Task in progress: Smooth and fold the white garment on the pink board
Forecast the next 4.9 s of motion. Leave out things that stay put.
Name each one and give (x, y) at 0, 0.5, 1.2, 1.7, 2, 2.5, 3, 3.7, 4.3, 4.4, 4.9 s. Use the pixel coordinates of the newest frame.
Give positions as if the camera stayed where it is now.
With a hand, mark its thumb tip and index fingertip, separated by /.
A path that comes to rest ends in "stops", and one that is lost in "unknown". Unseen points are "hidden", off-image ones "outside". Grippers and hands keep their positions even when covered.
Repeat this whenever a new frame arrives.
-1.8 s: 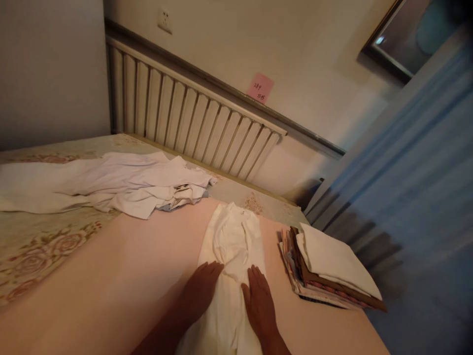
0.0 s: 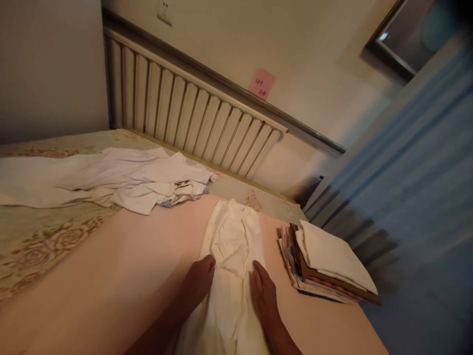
white garment: (231, 268) (229, 269) (230, 268) (229, 269) (230, 268) (231, 268) (232, 267) (232, 268) (237, 268) (237, 269) (240, 278)
left hand: (210, 269)/(212, 272) (210, 270)/(212, 274) (213, 273)/(218, 275) (210, 265)/(218, 257) (218, 273)/(225, 259) (222, 283)/(228, 265) (220, 284)/(229, 267) (220, 283)/(228, 268) (219, 296)/(227, 278) (221, 299)/(226, 281) (223, 317)/(227, 295)
right hand: (255, 273)/(255, 262) (222, 247)/(223, 245) (236, 247)/(236, 255) (238, 250)/(236, 255) (239, 249)/(238, 256) (239, 243)/(235, 249) (236, 244)/(234, 248) (230, 265)/(222, 254) (236, 293)/(230, 275) (244, 305)/(239, 286) (263, 325)/(258, 304)

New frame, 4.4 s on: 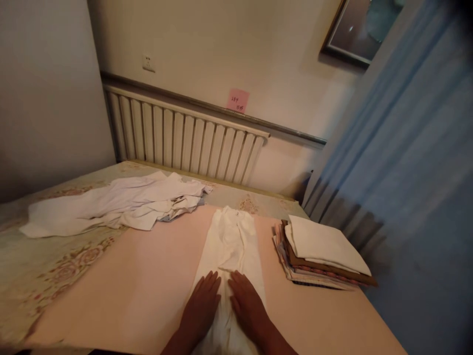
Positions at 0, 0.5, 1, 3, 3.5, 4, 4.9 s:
white garment: (230, 267) (233, 275) (234, 285) (235, 291) (235, 288) (236, 287) (230, 285)
left hand: (217, 295)/(221, 279) (218, 309)/(222, 290) outside/(177, 345) outside (224, 331)/(219, 328) (224, 332)/(223, 331) (213, 332)/(214, 336)
right hand: (235, 297)/(228, 280) (256, 314)/(250, 295) (268, 347)/(262, 326) outside unknown

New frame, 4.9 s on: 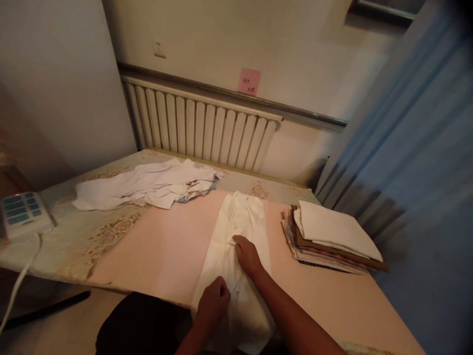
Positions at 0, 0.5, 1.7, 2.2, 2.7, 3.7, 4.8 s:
left hand: (222, 291)/(224, 293) (220, 291)/(221, 293) (225, 294)/(227, 297) (223, 294)/(225, 297) (221, 296)/(224, 296) (221, 296)/(225, 297) (227, 307)/(236, 301)
right hand: (239, 246)/(233, 239) (235, 246)/(229, 245) (224, 233)/(224, 235) (220, 228)/(222, 223) unknown

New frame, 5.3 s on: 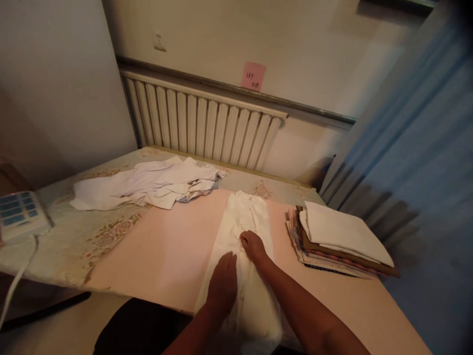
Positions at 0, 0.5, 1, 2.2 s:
left hand: (230, 270)/(235, 257) (239, 263)/(243, 247) (239, 266)/(244, 248) (241, 273)/(243, 254)
right hand: (244, 238)/(241, 240) (245, 232)/(240, 232) (226, 229)/(229, 218) (225, 223)/(229, 213)

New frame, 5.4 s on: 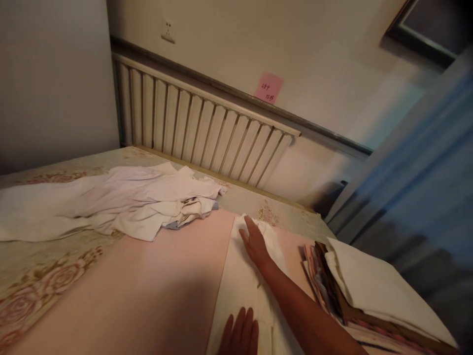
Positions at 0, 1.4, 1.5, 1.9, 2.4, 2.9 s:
left hand: (255, 343)/(259, 326) outside outside outside outside outside
right hand: (242, 230)/(245, 218) outside outside outside outside outside

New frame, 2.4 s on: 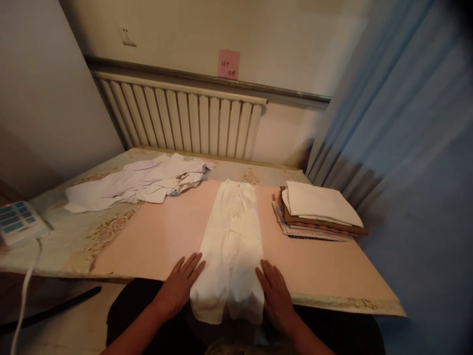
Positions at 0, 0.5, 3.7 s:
left hand: (186, 281)/(206, 263) (197, 272)/(215, 257) (208, 228)/(211, 222)
right hand: (264, 290)/(256, 269) (258, 286)/(244, 271) (259, 232)/(256, 229)

